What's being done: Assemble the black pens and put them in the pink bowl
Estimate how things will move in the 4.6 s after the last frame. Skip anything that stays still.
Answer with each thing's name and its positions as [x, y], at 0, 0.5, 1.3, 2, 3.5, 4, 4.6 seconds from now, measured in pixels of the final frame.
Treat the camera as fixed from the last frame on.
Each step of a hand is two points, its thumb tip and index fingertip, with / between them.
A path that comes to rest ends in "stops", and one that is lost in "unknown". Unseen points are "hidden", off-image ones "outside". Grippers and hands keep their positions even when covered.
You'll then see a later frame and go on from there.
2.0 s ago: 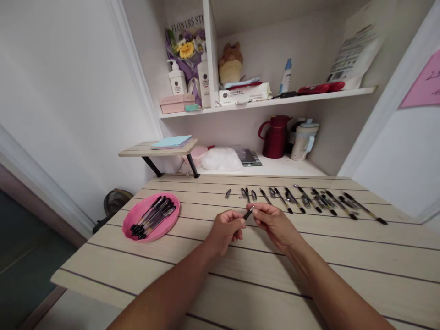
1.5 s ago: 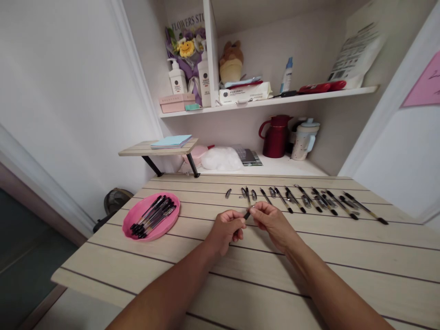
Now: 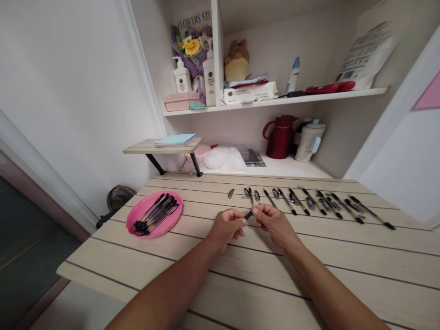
black gel pen: [245, 220] [219, 213] [241, 215] [244, 215] [162, 200] hidden hidden
clear pen cap with black clip: [231, 193] [229, 192] [262, 192] [252, 203] [169, 192] hidden hidden
left hand: [248, 222]/[245, 220] [219, 202]/[220, 205] [242, 215]/[241, 216] [245, 222]/[244, 217] [164, 200]/[163, 202] [192, 203]/[194, 199] [241, 225]/[243, 223]
right hand: [253, 210]/[253, 213] [229, 188]/[232, 189] [262, 192]/[263, 192] [252, 200]/[253, 200] [261, 224]/[266, 231] [259, 211]/[261, 217] [250, 197]/[252, 195]

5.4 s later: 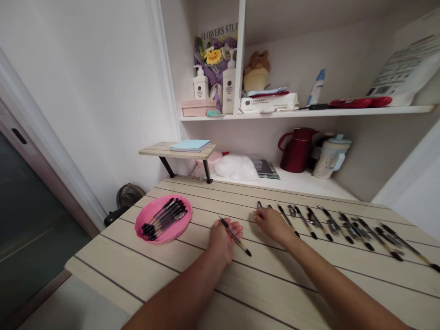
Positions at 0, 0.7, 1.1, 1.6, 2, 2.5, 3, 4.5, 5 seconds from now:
black gel pen: [235, 237] [228, 234] [245, 231] [258, 241] [261, 245] stops
small silver pen tip: [255, 213] [252, 209] [260, 217] [274, 230] [273, 237] [272, 239] [271, 234] stops
left hand: [228, 221]/[229, 221] [229, 218]/[230, 216] [248, 229]/[252, 226] [259, 244]/[261, 241] [262, 248]/[265, 245] stops
right hand: [254, 221]/[253, 226] [258, 211]/[256, 213] [261, 218]/[259, 221] [276, 231]/[274, 219] [275, 239]/[272, 222] [273, 241]/[270, 222] [275, 236]/[268, 229] [270, 233]/[271, 241] [271, 231]/[264, 230]

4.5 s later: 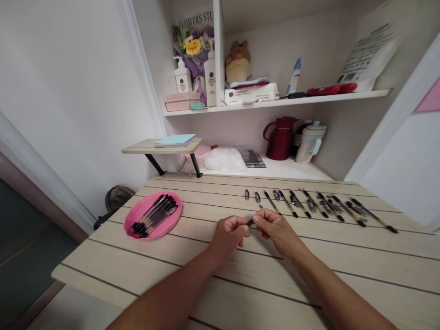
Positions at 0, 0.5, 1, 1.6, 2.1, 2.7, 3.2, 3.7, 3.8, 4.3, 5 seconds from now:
black gel pen: [246, 225] [246, 225] [235, 220] [230, 219] [241, 219] stops
clear pen cap with black clip: [247, 194] [247, 194] [247, 194] [241, 195] [260, 199] [251, 208] [250, 210] stops
small silver pen tip: [254, 219] [254, 218] [240, 206] [234, 198] [248, 207] hidden hidden hidden hidden hidden hidden
left hand: [248, 228]/[249, 227] [248, 228]/[249, 229] [238, 220]/[241, 221] [233, 213]/[238, 211] [243, 222]/[247, 221] [244, 225]/[249, 226] [245, 227]/[248, 234] [240, 229]/[245, 236] [240, 230]/[246, 236] [241, 225]/[243, 228] [242, 226]/[243, 230]
right hand: [253, 217]/[256, 224] [255, 215]/[249, 215] [253, 194]/[252, 197] [242, 199]/[241, 202] [259, 200]/[262, 199] [248, 209]/[249, 205] [249, 213]/[245, 207] [245, 215]/[243, 212] [245, 215]/[243, 212] [247, 210]/[244, 213] [244, 213]/[242, 216]

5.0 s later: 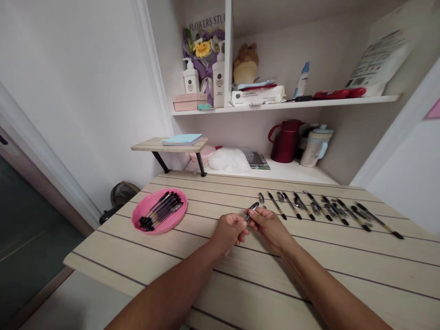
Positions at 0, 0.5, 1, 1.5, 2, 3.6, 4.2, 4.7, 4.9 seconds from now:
black gel pen: [245, 220] [237, 212] [168, 201] hidden hidden hidden hidden hidden hidden
black gel pen: [276, 205] [276, 205] [276, 205] [276, 205] [278, 204] [248, 221] [258, 221] stops
clear pen cap with black clip: [252, 209] [244, 201] [176, 196] hidden hidden hidden hidden hidden hidden
left hand: [246, 224]/[247, 228] [240, 216]/[242, 214] [170, 205]/[171, 208] [211, 205]/[213, 201] [249, 224]/[249, 222] [252, 216]/[254, 219] [258, 223]/[259, 227] stops
right hand: [249, 211]/[246, 214] [251, 209]/[247, 214] [242, 221]/[242, 225] [239, 227]/[238, 231] [274, 197]/[271, 200] unknown

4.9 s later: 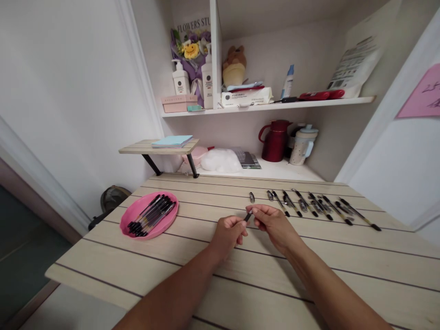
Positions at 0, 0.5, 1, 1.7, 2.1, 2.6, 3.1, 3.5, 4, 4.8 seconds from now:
black gel pen: [244, 222] [244, 223] [244, 223] [243, 223] [242, 220] [231, 218] [236, 214] [237, 215] [236, 216] [226, 209]
clear pen cap with black clip: [252, 197] [252, 197] [252, 197] [252, 197] [252, 197] [251, 195] [255, 186] [253, 190] [243, 202] [232, 198]
small silver pen tip: [251, 213] [251, 213] [251, 213] [250, 214] [249, 212] [236, 199] [243, 200] [243, 201] hidden hidden
left hand: [247, 224]/[247, 230] [247, 224]/[247, 231] [247, 225]/[248, 230] [247, 225]/[247, 230] [244, 223]/[245, 227] [239, 216]/[239, 213] [239, 218]/[242, 214] [240, 218]/[243, 213] [240, 220]/[243, 215] [231, 213]/[233, 208]
right hand: [252, 209]/[247, 209] [250, 211]/[248, 212] [248, 215]/[251, 216] [249, 213]/[250, 215] [248, 211]/[247, 213] [247, 196]/[252, 197] [254, 188]/[254, 190] [252, 192]/[254, 192] [242, 202]/[246, 204] [240, 208]/[242, 213]

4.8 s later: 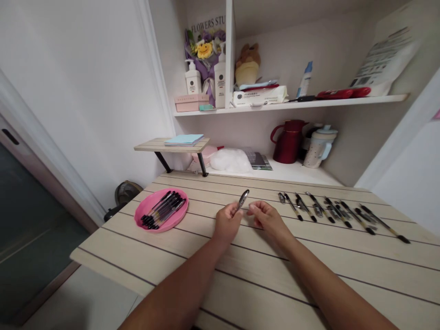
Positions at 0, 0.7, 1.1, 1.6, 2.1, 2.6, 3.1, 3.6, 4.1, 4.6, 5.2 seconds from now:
black gel pen: [237, 208] [169, 201] hidden hidden hidden hidden hidden hidden hidden hidden hidden
black gel pen: [294, 207] [294, 207] [294, 207] [294, 204] [260, 212] [259, 213] [259, 213] [272, 222] stops
clear pen cap with black clip: [243, 197] [174, 197] hidden hidden hidden hidden hidden hidden hidden hidden hidden
small silver pen tip: hidden hidden hidden hidden [301, 203] [286, 194] [286, 191] [293, 205] [288, 213] stops
left hand: [242, 212]/[243, 208] [171, 207]/[171, 209] [209, 206]/[211, 203] [262, 234]/[265, 232] [255, 207]/[257, 209] [254, 208]/[259, 212] [259, 210]/[264, 215] [273, 225]/[280, 232] [275, 227]/[276, 241] [274, 226]/[278, 235] [275, 227]/[278, 241]
right hand: [251, 207]/[253, 212] [246, 221]/[250, 228] [247, 218]/[249, 224] [299, 213]/[299, 215] [266, 225]/[270, 234] [291, 195]/[287, 197] [288, 193]/[285, 197] [296, 205]/[294, 210] [287, 213]/[289, 220] [287, 213]/[282, 209] [287, 217]/[284, 215]

